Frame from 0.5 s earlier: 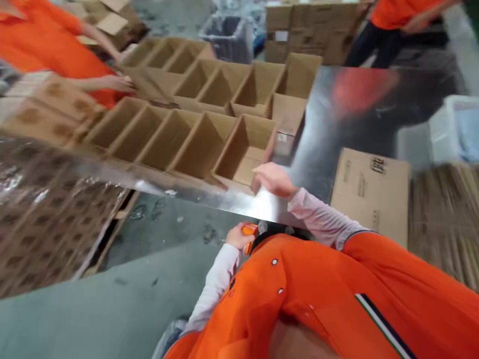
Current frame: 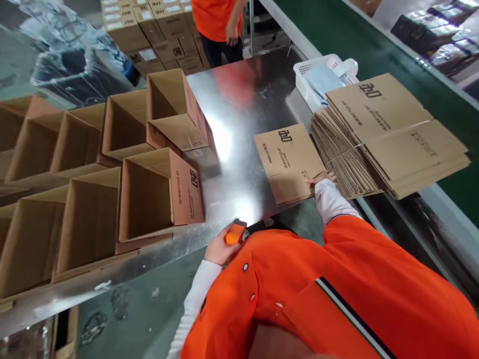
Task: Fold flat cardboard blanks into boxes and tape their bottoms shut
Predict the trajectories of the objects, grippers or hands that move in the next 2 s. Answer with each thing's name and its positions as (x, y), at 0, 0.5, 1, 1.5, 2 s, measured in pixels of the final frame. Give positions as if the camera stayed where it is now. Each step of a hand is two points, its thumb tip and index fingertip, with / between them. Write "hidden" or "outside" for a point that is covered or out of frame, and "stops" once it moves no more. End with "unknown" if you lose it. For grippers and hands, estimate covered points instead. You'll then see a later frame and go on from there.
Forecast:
orange tape dispenser: (235, 233) (233, 230) (229, 170) (171, 211) hidden
brown cardboard box: (290, 162) (290, 162) (242, 167) (219, 197) (230, 195)
left hand: (237, 245)/(233, 228) (237, 235)/(230, 218) (228, 175)/(218, 171) (192, 214)/(194, 210) unknown
right hand: (303, 176)/(316, 170) (308, 176)/(325, 169) (255, 223)/(236, 217) unknown

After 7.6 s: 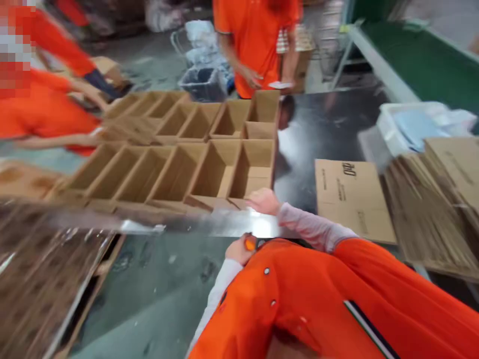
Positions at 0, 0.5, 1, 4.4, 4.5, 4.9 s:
orange tape dispenser: hidden hidden (264, 241) (297, 183) (290, 183) (281, 185)
brown cardboard box: (352, 197) (352, 197) (340, 190) (343, 196) (337, 197) (328, 194)
right hand: (245, 208)/(250, 208) (309, 178)/(308, 174) (359, 205)/(368, 207) unknown

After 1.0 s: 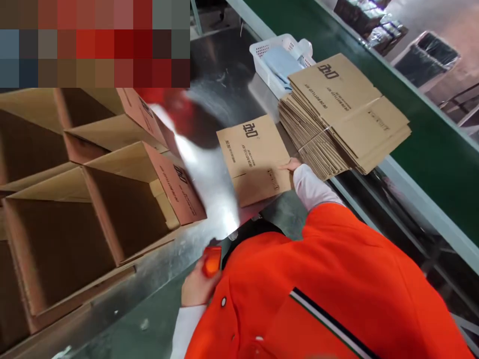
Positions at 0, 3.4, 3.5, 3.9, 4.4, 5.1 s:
orange tape dispenser: (212, 259) (202, 187) (193, 193) (184, 202) (216, 177) (231, 175)
brown cardboard box: (254, 160) (251, 177) (248, 179) (241, 178) (245, 172) (249, 178)
left hand: (217, 268)/(208, 253) (230, 192)/(218, 188) (231, 193)/(220, 186) (213, 202)/(204, 185) (234, 189)/(203, 178) (246, 191)/(216, 179)

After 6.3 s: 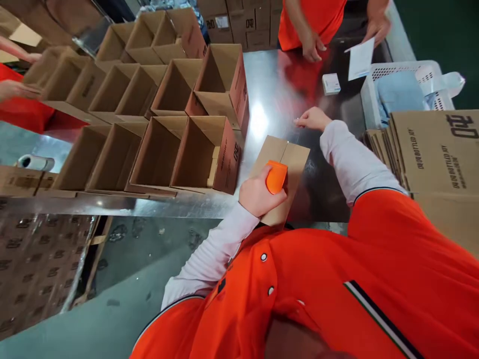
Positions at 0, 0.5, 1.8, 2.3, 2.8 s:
orange tape dispenser: (275, 177) (275, 179) hidden (238, 233) (216, 234)
brown cardboard box: (280, 177) (272, 176) (286, 190) (285, 105) (226, 156)
left hand: (280, 191)/(269, 166) (279, 201)/(269, 174) (260, 222)/(253, 209) (243, 244)/(234, 227) (221, 244)/(213, 230)
right hand: (290, 124)/(294, 131) (264, 137)/(282, 143) (321, 142)/(329, 143) (280, 125)/(295, 121) (237, 192)/(246, 193)

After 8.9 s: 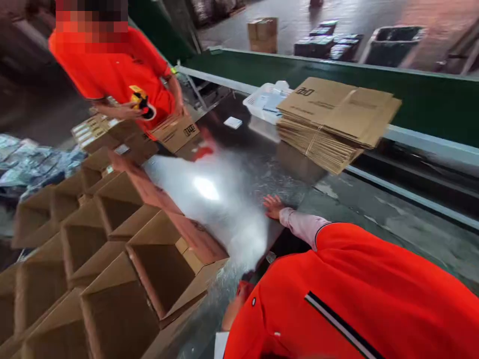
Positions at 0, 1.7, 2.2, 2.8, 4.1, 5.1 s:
bundle of flat cardboard blanks: (335, 122) (368, 120) (348, 95) (313, 99) (316, 101) (317, 100)

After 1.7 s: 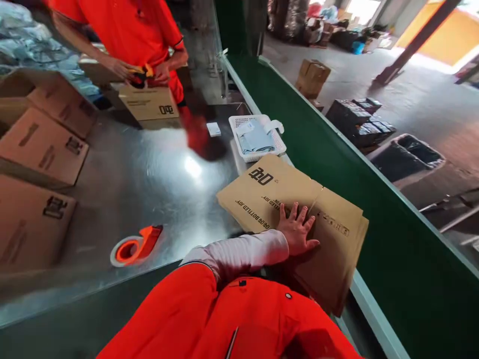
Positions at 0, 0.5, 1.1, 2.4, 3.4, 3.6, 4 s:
bundle of flat cardboard blanks: (299, 224) (286, 187) (218, 170) (222, 175) stops
left hand: (321, 241)/(313, 216) (256, 189)/(253, 177) (153, 164)/(174, 169) (180, 155)/(164, 165) (199, 156)/(167, 157) (201, 157)/(167, 156) (209, 155)/(176, 146)

